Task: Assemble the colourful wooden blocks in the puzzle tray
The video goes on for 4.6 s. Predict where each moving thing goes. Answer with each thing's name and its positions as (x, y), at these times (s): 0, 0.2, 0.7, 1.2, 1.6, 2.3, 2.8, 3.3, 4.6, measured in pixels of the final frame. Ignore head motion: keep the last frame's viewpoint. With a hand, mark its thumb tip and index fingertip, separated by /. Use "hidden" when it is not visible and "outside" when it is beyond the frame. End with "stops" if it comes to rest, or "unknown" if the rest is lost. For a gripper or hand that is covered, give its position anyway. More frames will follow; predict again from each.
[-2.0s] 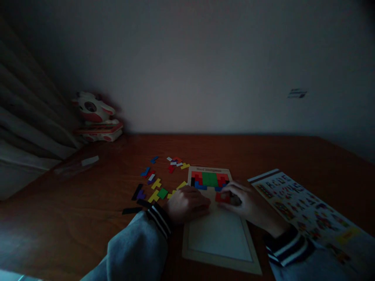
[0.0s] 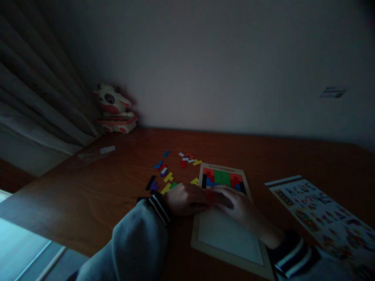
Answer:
orange U-shaped wooden block: (190, 156) (190, 156) (190, 156) (190, 156) hidden hidden (215, 185) (231, 181) (218, 202)
left hand: (208, 209)/(212, 206) (206, 206)/(210, 204) (204, 199)/(208, 196) (179, 168)/(183, 165) (196, 163)/(196, 156) (189, 165)/(193, 163) (227, 190)/(229, 189) (222, 184)/(221, 178) (184, 214)/(189, 208)
right hand: (215, 204)/(210, 192) (216, 205)/(209, 197) (216, 205)/(209, 199) (230, 190)/(225, 184) (232, 187)/(228, 182) (241, 182)/(237, 176) (238, 188)/(232, 177) (235, 188)/(232, 183) (228, 206)/(219, 200)

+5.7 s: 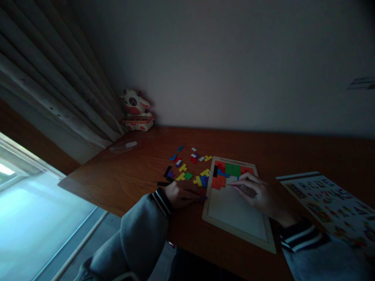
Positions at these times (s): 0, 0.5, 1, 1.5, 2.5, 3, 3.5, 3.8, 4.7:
orange U-shaped wooden block: (231, 185) (232, 185) (227, 200) stops
purple wooden block: (203, 198) (204, 185) (222, 163) (230, 174) (237, 171) (241, 168) (242, 169) (243, 168) (244, 166)
left hand: (197, 200)/(201, 200) (198, 188)/(205, 184) (223, 168)/(221, 167) (229, 177)/(227, 177) (226, 174)/(228, 172) (225, 186)/(229, 178) (211, 169)/(214, 164) (199, 160)/(200, 153) (199, 162)/(198, 157)
right hand: (236, 188)/(230, 186) (236, 188)/(230, 184) (230, 202)/(229, 198) (234, 179)/(232, 178) (246, 174)/(240, 171) (246, 172)/(243, 171) (247, 171)/(245, 171) (247, 171)/(245, 171) (250, 169)/(247, 170)

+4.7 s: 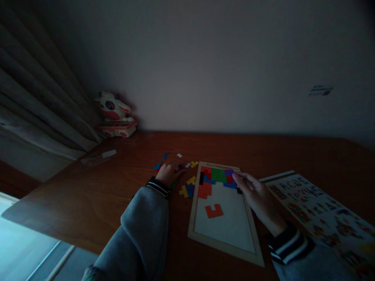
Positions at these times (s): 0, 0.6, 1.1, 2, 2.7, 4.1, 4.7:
purple wooden block: (230, 173) (230, 172) (229, 173) (223, 183) (220, 182) (233, 202) (233, 205)
second purple wooden block: (181, 166) (181, 167) (208, 175) (216, 185) (212, 180) (225, 197) (228, 204)
red wooden block: hidden (179, 170) (203, 177) hidden hidden (230, 194) (229, 183)
left hand: (185, 170)/(184, 164) (183, 169)/(186, 166) (211, 177)/(209, 175) (215, 182)/(214, 183) (215, 183)/(211, 179) (224, 201)/(226, 194) (226, 214)/(226, 208)
right hand: (235, 176)/(232, 176) (236, 175)/(232, 175) (234, 176)/(231, 176) (230, 187)/(228, 186) (225, 187)/(222, 184) (235, 197)/(235, 199) (233, 185)/(230, 181)

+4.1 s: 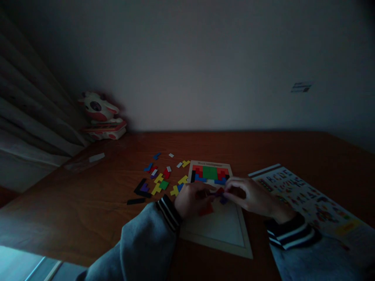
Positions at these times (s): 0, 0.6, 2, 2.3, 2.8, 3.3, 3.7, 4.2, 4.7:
second purple wooden block: (214, 194) (217, 202) (217, 202) (217, 202) (216, 204) (216, 196) (217, 197) (219, 199) (219, 199)
red wooden block: (220, 191) (219, 180) (210, 183) stops
left hand: (214, 199)/(216, 192) (217, 211)/(217, 205) (211, 197)/(212, 192) (212, 200)/(212, 189) (213, 214)/(215, 205) (214, 218)/(217, 205) (217, 222)/(221, 203) (211, 202)/(217, 196) (203, 189)/(207, 188)
right hand: (225, 194)/(225, 196) (223, 182)/(220, 178) (217, 186)/(209, 182) (216, 185)/(209, 184) (223, 206)/(222, 195) (223, 201)/(222, 191) (222, 201)/(219, 192) (223, 202)/(220, 188) (223, 205)/(224, 193)

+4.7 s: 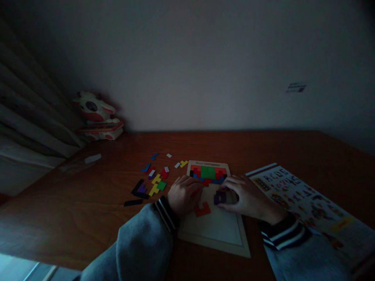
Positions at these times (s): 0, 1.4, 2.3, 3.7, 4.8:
orange U-shaped wooden block: (203, 209) (203, 209) (202, 210) (189, 227) (191, 228)
purple wooden block: (221, 197) (223, 188) hidden (221, 191) hidden
second purple wooden block: (217, 199) (220, 187) (219, 183) (219, 183) hidden
left hand: (201, 189)/(205, 188) (200, 189)/(204, 188) (189, 189)/(191, 187) (189, 189)/(192, 188) (182, 177)/(188, 170)
right hand: (221, 205)/(221, 193) (221, 195)/(218, 184) (209, 215)/(205, 206) (199, 233)/(190, 232) (208, 199)/(203, 199)

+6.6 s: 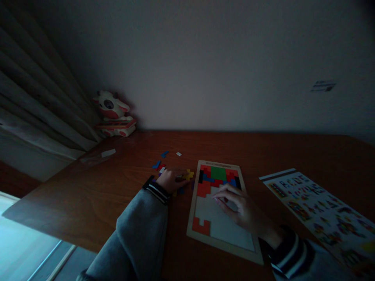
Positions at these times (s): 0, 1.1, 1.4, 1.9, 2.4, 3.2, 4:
yellow wooden block: (190, 173) (190, 174) (196, 176) (213, 190) (239, 169) (238, 185) (218, 199)
second yellow wooden block: hidden hidden hidden (206, 188) (202, 179) (198, 176) (198, 173)
left hand: (188, 180)/(189, 174) (191, 176)/(191, 170) (198, 179)/(198, 176) (213, 194)/(211, 188) (208, 182)/(204, 175) (203, 179)/(204, 175) (202, 177)/(201, 174)
right hand: (218, 201)/(213, 201) (219, 200)/(214, 200) (224, 189)/(219, 184) (218, 199)/(216, 194) (243, 175)/(239, 167) (240, 189)/(234, 185) (221, 202)/(217, 200)

